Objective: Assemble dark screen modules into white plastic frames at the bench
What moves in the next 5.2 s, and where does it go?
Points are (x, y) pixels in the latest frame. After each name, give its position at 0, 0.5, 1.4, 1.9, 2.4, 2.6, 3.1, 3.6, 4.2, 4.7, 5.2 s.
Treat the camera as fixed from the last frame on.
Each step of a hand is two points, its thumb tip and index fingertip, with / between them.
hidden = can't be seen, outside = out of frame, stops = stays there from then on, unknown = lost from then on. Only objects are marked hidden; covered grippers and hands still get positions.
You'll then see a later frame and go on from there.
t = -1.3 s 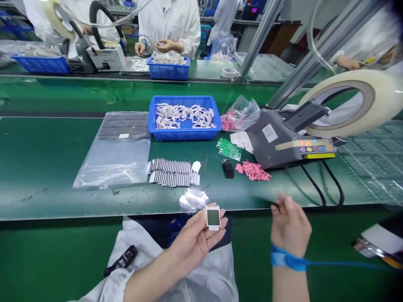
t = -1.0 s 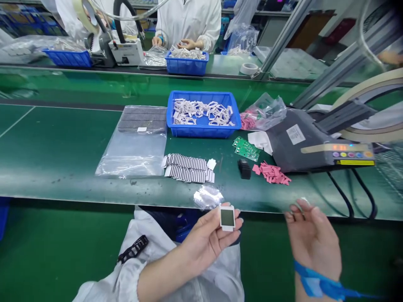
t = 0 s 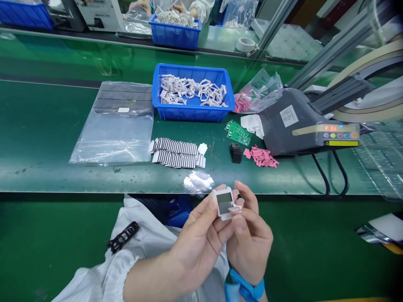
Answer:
white-framed screen module: (225, 203) (226, 203) (232, 209) (233, 212) (228, 215) (228, 217) (231, 221) (234, 231) (228, 216) (207, 204) (202, 209)
left hand: (217, 197)/(224, 188) (217, 197)/(224, 187) (227, 203)/(237, 199) (234, 221)/(239, 202) (230, 221)/(229, 216) (226, 220)/(228, 220) (224, 220)/(218, 190) (231, 227)/(245, 221) (226, 208)/(238, 206) (201, 194)/(213, 190) (194, 199)/(210, 194)
right hand: (232, 214)/(228, 215) (228, 211)/(229, 210) (226, 209)/(243, 182) (234, 207)/(231, 199) (231, 214)/(232, 210) (229, 219)/(233, 215) (241, 227)/(239, 228) (243, 234)/(237, 243) (235, 230)/(225, 228) (257, 166)/(256, 164) (252, 155)/(250, 153)

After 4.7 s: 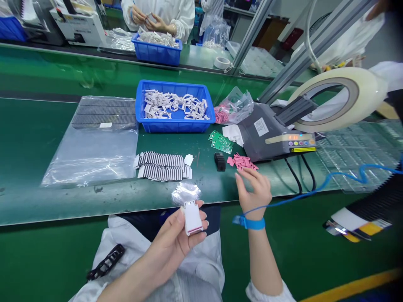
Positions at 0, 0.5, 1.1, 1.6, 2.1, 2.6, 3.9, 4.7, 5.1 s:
white-framed screen module: (193, 218) (187, 224) (175, 228) (175, 222) (173, 226) hidden (187, 237) hidden hidden
green circuit board: (220, 141) (220, 141) (218, 138) (184, 211) (178, 221) (180, 227) (186, 236) (171, 216) (174, 221)
left hand: (186, 208)/(198, 202) (179, 215)/(195, 208) (166, 219)/(181, 210) (170, 227)/(182, 205) (178, 234)/(190, 214) (183, 244)/(193, 224) (188, 261)/(196, 221) (170, 228)/(181, 210) (176, 233)/(185, 216)
right hand: (238, 174)/(237, 172) (233, 164)/(232, 162) (227, 147)/(229, 148) (193, 223)/(197, 217) (190, 231)/(196, 207) (190, 240)/(194, 209) (191, 246)/(190, 216) (202, 234)/(201, 221) (193, 239)/(185, 247)

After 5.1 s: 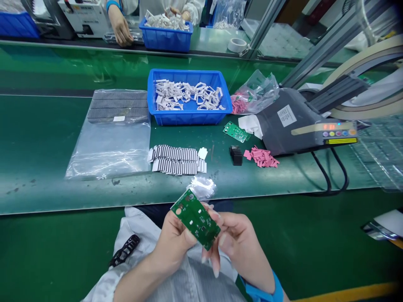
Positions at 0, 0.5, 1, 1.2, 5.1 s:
green circuit board: (196, 219) (200, 236) (210, 229) (216, 229) outside
left hand: (199, 232)/(205, 213) (209, 251)/(208, 223) (213, 243)/(227, 215) (216, 241)/(225, 216) unknown
right hand: (217, 239)/(206, 244) (215, 241)/(206, 254) (217, 232)/(198, 233) (218, 233)/(200, 235) (201, 173)/(202, 161)

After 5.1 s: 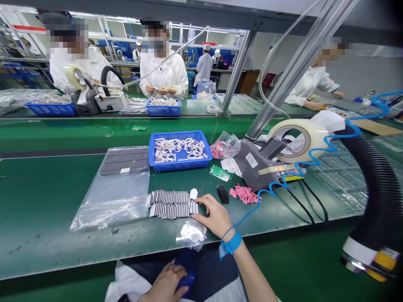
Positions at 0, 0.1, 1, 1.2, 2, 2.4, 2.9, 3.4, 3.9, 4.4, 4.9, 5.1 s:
small white backlight plate: (195, 207) (194, 208) (202, 258) (202, 261) (198, 261) (187, 255) (185, 259) (195, 258) (223, 227) (221, 210) stops
clear protective film: hidden hidden hidden hidden hidden (203, 226) (196, 232) hidden hidden hidden hidden hidden
right hand: (193, 215)/(194, 202) (193, 214)/(195, 203) (200, 271)/(200, 245) (193, 280)/(194, 243) (200, 270)/(199, 254) (208, 235)/(204, 237) (203, 245)/(196, 242) (206, 275)/(202, 237) (220, 234)/(219, 220) (220, 199)/(220, 193) (222, 213)/(218, 206) (229, 211)/(223, 210)

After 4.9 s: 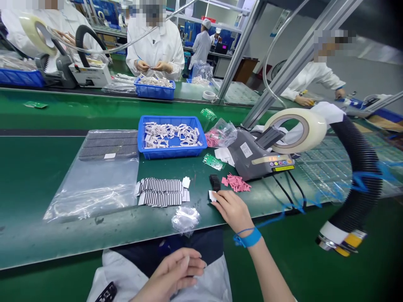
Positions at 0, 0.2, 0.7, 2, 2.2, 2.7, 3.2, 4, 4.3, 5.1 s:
small white backlight plate: (212, 195) (214, 197) (205, 212) stops
dark glass screen: hidden hidden (218, 187) (209, 268) (208, 271) (208, 274) (206, 273) (163, 241) (171, 246) (191, 267)
clear protective film: hidden hidden hidden hidden hidden hidden (213, 259) (196, 226) (187, 216) hidden
left hand: (188, 255)/(199, 257) (190, 256)/(199, 259) (193, 258)/(202, 262) (211, 282)/(216, 254) (210, 286)/(216, 258) (211, 296)/(215, 260) (212, 298)/(214, 262) (168, 245)/(165, 229) (173, 253)/(177, 237) (189, 272)/(204, 262)
right hand: (213, 200)/(210, 194) (221, 199)/(215, 197) (217, 192)/(220, 187) (216, 258)/(215, 264) (216, 258)/(214, 264) (216, 259)/(215, 268) (214, 259)/(213, 266) (201, 228)/(200, 234) (194, 228)/(187, 222) (199, 273)/(199, 267)

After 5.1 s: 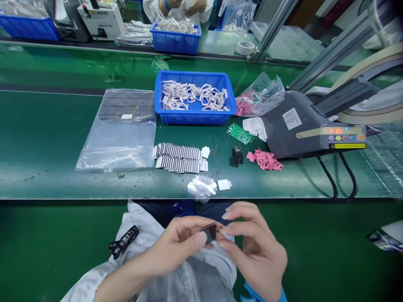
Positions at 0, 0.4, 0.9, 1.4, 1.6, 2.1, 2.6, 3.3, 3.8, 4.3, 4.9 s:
dark glass screen: (209, 232) (210, 234) (210, 237) (205, 232) (177, 201) (189, 201) (200, 219) (254, 167) (254, 167) (233, 215) (218, 216)
white plastic frame: hidden hidden hidden hidden hidden hidden hidden hidden (222, 120) (227, 216) (216, 217)
clear protective film: hidden hidden hidden (211, 228) (207, 206) (205, 188) hidden hidden hidden hidden hidden
left hand: (208, 238)/(223, 231) (213, 248)/(220, 225) (214, 255)/(220, 220) (209, 243)/(211, 219) (183, 207)/(183, 194) (192, 211)/(191, 188) (204, 229)/(218, 224) (206, 94)/(204, 89) (223, 125)/(219, 117) (214, 220)/(224, 179) (209, 224)/(197, 175)
right hand: (218, 239)/(219, 234) (224, 223)/(220, 229) (223, 224)/(219, 231) (219, 225)/(213, 232) (218, 204)/(215, 210) (208, 209)/(204, 191) (218, 252)/(202, 224) (255, 170)/(254, 164) (255, 169)/(254, 165) (242, 229)/(243, 205) (225, 229)/(225, 200)

